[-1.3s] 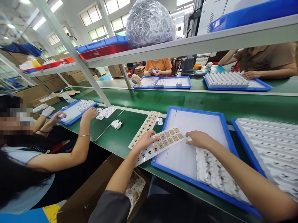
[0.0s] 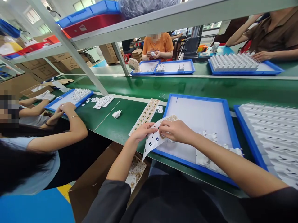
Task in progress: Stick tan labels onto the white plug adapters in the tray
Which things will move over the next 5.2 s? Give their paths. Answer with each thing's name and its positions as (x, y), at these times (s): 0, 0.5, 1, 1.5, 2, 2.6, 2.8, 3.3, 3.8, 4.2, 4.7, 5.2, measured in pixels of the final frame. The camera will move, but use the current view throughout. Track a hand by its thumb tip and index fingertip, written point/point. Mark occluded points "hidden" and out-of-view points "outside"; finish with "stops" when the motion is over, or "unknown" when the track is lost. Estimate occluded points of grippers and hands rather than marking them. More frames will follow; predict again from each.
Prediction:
partly used sheet of tan labels: (157, 136) (161, 137) (159, 134) (165, 131) stops
white plug adapter: (172, 139) (177, 141) (180, 142) (194, 162) (174, 152) (164, 142) (166, 143) (168, 145) (167, 143) (168, 146) stops
tan label: hidden hidden hidden (181, 146) (175, 136) (172, 147) (171, 144) (174, 148) (171, 155) (172, 146) stops
left hand: (159, 130)/(158, 130) (166, 132)/(165, 130) (165, 130)/(163, 130) (164, 133)/(165, 124) (175, 160)/(171, 142) (170, 147)/(165, 136) (172, 148)/(168, 137) (170, 156)/(166, 132) (169, 149)/(165, 135) (172, 154)/(170, 139) stops
right hand: (162, 132)/(160, 134) (167, 132)/(165, 135) (171, 132)/(170, 135) (189, 146)/(186, 148) (182, 138)/(181, 139) (176, 146)/(178, 146) (175, 143)/(176, 142) (179, 143)/(179, 143) (175, 149)/(175, 150) (176, 142)/(177, 142) stops

